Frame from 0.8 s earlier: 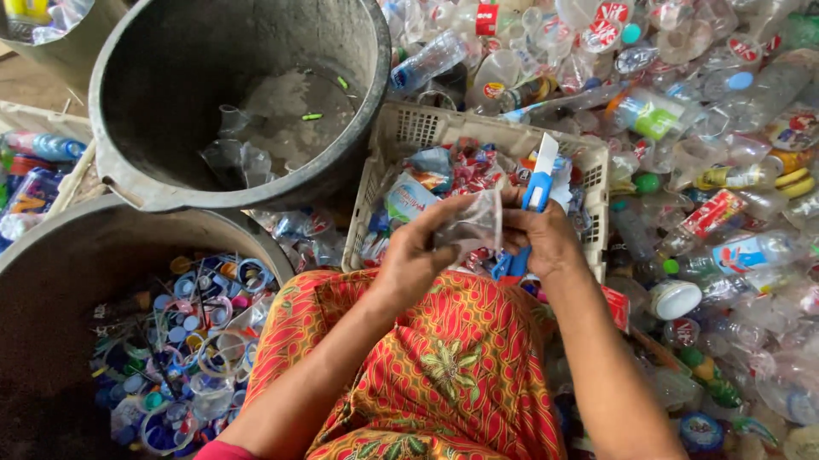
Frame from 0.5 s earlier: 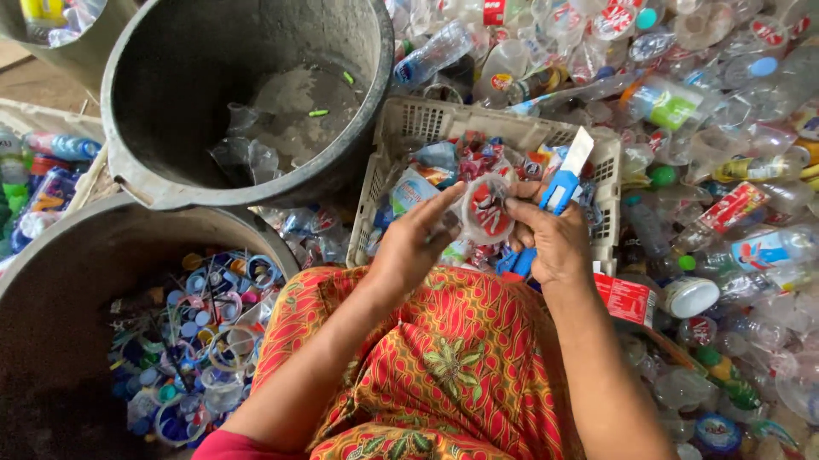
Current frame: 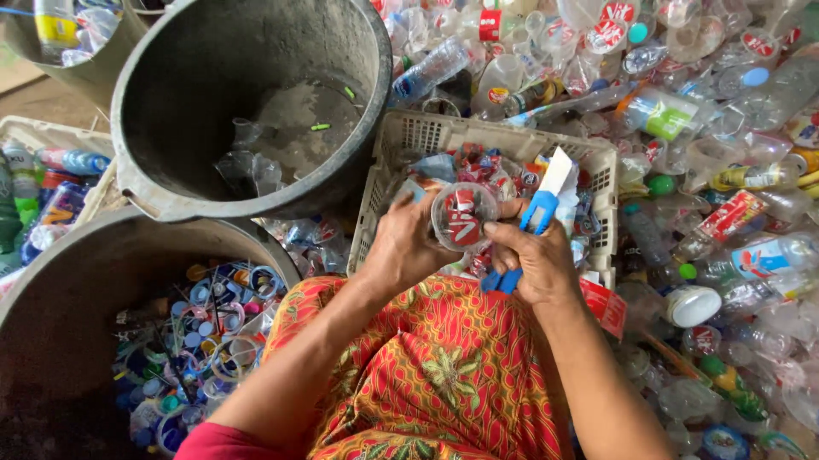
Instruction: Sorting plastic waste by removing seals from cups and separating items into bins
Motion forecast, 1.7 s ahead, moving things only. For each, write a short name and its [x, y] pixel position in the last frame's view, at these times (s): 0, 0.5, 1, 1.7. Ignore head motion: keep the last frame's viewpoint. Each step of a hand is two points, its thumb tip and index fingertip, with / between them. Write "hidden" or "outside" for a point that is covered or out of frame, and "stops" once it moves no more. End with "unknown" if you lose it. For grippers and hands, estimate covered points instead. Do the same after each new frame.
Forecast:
clear plastic cup with red seal: [463, 216] [458, 206] [447, 200] [451, 207]
left hand: [467, 251]/[451, 208] [456, 188]/[459, 172] [446, 182]/[445, 178] [454, 188]/[449, 188]
right hand: [489, 228]/[494, 214] [483, 223]/[488, 216] [489, 214]/[477, 180] [491, 223]/[466, 181]

